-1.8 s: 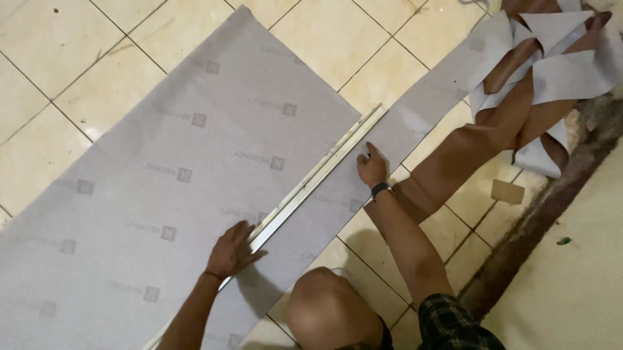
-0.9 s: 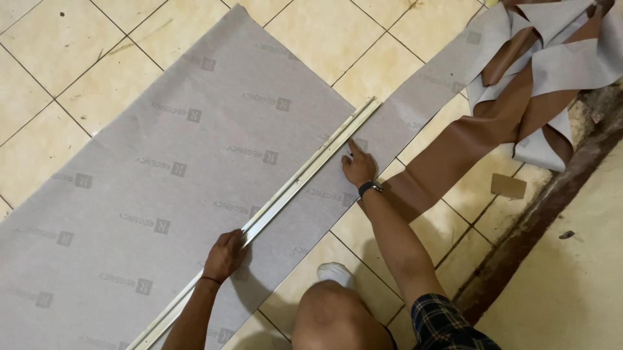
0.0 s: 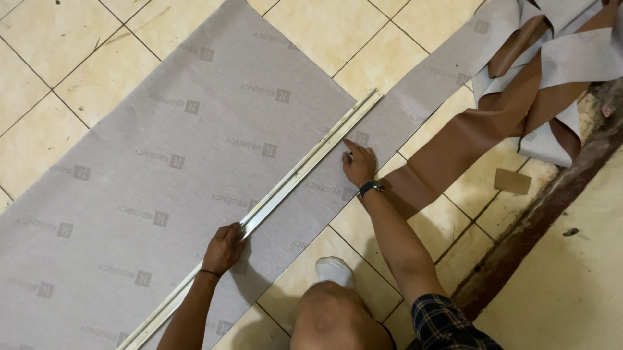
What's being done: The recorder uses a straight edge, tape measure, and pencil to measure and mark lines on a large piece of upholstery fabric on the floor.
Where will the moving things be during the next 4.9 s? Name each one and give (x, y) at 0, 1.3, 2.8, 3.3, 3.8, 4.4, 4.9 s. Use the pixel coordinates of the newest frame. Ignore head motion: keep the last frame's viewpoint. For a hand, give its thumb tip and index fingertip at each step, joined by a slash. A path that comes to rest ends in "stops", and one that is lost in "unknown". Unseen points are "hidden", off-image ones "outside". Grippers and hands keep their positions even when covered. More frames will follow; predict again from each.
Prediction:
long metal straight edge: (255, 220) (250, 223) (230, 263) (203, 274) (212, 274) (256, 240) (263, 227)
short pencil stub: (349, 157) (341, 156) hidden hidden hidden (401, 144) (410, 115)
left hand: (243, 242)/(239, 224) (240, 246)/(235, 229) (306, 207)/(306, 195) (286, 212)/(283, 204) (281, 223)/(273, 209) (241, 239)/(249, 220) (240, 251)/(250, 230)
right hand: (345, 154)/(344, 139) (336, 153)/(334, 135) (396, 142)/(389, 129) unknown

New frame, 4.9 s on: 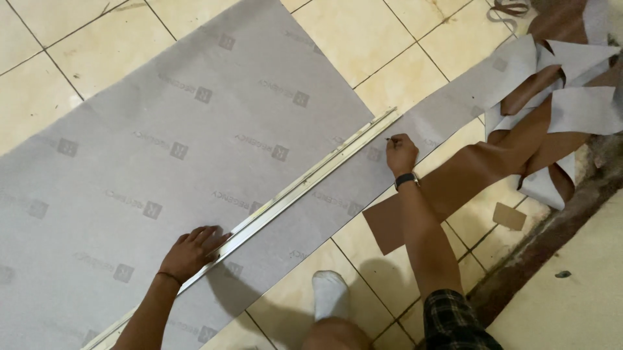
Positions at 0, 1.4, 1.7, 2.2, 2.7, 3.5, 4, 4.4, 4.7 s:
long metal straight edge: (243, 231) (221, 248) (223, 245) (233, 250) (268, 229) (285, 204) (214, 249) (261, 237) (264, 235)
short pencil stub: (391, 139) (334, 178) (277, 218) (305, 207) (404, 134) (287, 221) (351, 233) (360, 198) (350, 192)
left hand: (216, 254)/(229, 234) (210, 256)/(215, 220) (217, 236)/(224, 214) (220, 251)/(226, 228) (244, 251)/(249, 218) (279, 197)/(287, 179) (259, 224)/(256, 192) (257, 236)/(256, 203) (254, 244)/(251, 212)
right hand: (391, 140)/(394, 138) (330, 174)/(332, 174) (273, 217)/(274, 217) (302, 203)/(303, 204) (404, 132)/(405, 132) (290, 221)/(290, 216) (351, 232)/(353, 229) (361, 197)/(363, 195) (349, 190)/(352, 189)

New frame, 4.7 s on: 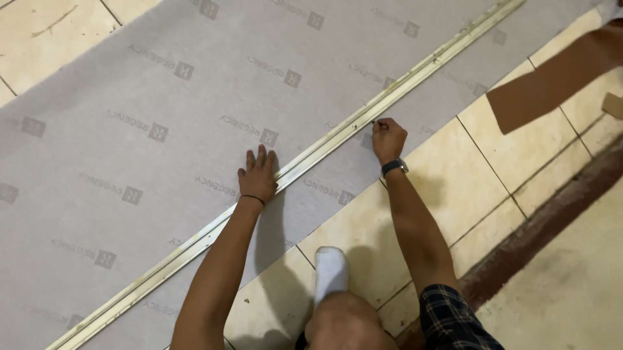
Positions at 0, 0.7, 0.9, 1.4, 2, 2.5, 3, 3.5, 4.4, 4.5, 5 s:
long metal straight edge: (285, 176) (291, 172) (242, 208) (285, 186) (280, 196) (245, 229) (252, 225) (252, 231) (241, 237) (235, 239) (240, 231)
short pencil stub: (378, 123) (282, 197) (293, 197) (380, 153) (350, 161) (275, 225) (330, 195) (320, 199) (269, 263) (295, 265) (334, 208)
left hand: (275, 185)/(271, 151) (278, 167)/(279, 141) (285, 176)/(279, 144) (279, 189)/(274, 158) (273, 203)/(268, 171) (281, 197)/(272, 168) (231, 227)/(229, 199) (239, 238)/(230, 207) (238, 244)/(227, 218) (232, 245)/(229, 221) (217, 244)/(233, 237)
right hand: (376, 122)/(379, 120) (280, 198)/(281, 195) (292, 198)/(294, 195) (379, 151)/(381, 150) (347, 158)/(348, 159) (271, 226)/(274, 222) (329, 195)/(333, 194) (318, 197)/(320, 195) (265, 261)/(269, 259) (292, 263)/(297, 261) (331, 206)/(335, 204)

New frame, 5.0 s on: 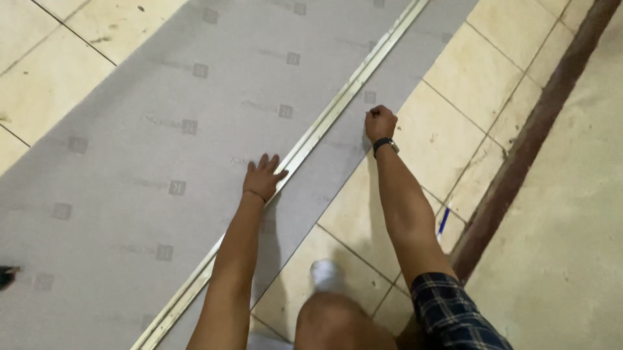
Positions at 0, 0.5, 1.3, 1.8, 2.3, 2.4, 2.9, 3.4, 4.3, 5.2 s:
long metal straight edge: (292, 160) (296, 167) (295, 152) (293, 155) (299, 146) (302, 143) (286, 163) (271, 180) (243, 234) (243, 232)
short pencil stub: (371, 114) (363, 100) (282, 185) (258, 221) (296, 167) (307, 155) (325, 128) (278, 186) (221, 285) (216, 291)
left hand: (274, 176)/(286, 169) (282, 182)/(293, 177) (283, 170)/(290, 160) (277, 173)/(286, 166) (273, 177)/(285, 166) (275, 176)/(287, 167) (271, 179)/(283, 171) (262, 197)/(267, 187) (230, 263)/(236, 250) (220, 277)/(232, 260)
right hand: (368, 111)/(372, 110) (362, 100)/(361, 99) (281, 186)/(282, 184) (257, 222)/(254, 217) (292, 166)/(294, 163) (303, 154)/(304, 152) (322, 128)/(322, 126) (274, 186)/(275, 184) (218, 287)/(220, 284) (213, 295)/(215, 289)

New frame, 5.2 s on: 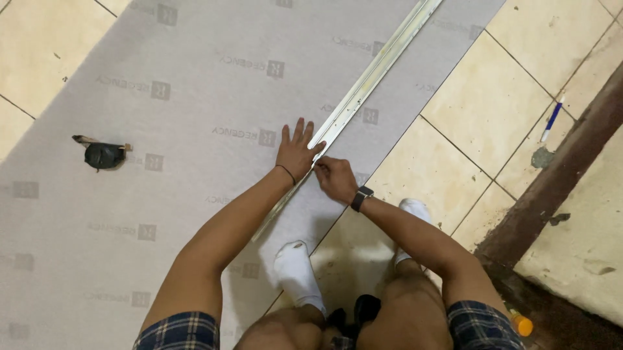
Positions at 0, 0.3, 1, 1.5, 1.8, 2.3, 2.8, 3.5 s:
long metal straight edge: (341, 115) (339, 116) (340, 119) (339, 100) (342, 87) (356, 73) (383, 68) (397, 76)
short pencil stub: (318, 164) (345, 133) (281, 215) (405, 142) (431, 171) (434, 187) (431, 196) (423, 218)
left hand: (314, 158)/(324, 143) (311, 155)/(324, 142) (311, 156)/(326, 142) (303, 140)/(313, 133) (303, 129)/(310, 123) (295, 131)/(310, 120) (300, 142)/(310, 112) (273, 178)/(264, 182)
right hand: (316, 167)/(316, 163) (340, 134)/(342, 133) (281, 219)/(279, 215) (407, 140)/(408, 141) (435, 170)/(436, 172) (435, 187)/(437, 188) (430, 195)/(437, 192) (425, 219)/(426, 212)

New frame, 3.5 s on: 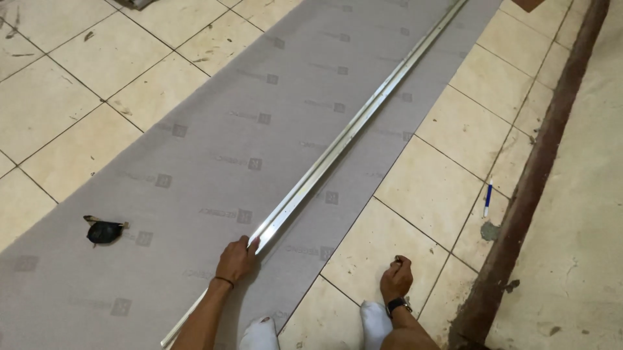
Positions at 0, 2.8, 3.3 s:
long metal straight edge: (336, 151) (410, 194) (434, 142)
black tape measure: (104, 231) (104, 231) (130, 247)
left hand: (257, 239)/(250, 247) (172, 288)/(150, 261) (130, 263)/(121, 237)
right hand: (399, 263)/(398, 256) (386, 234)/(384, 228) (373, 260)/(374, 254)

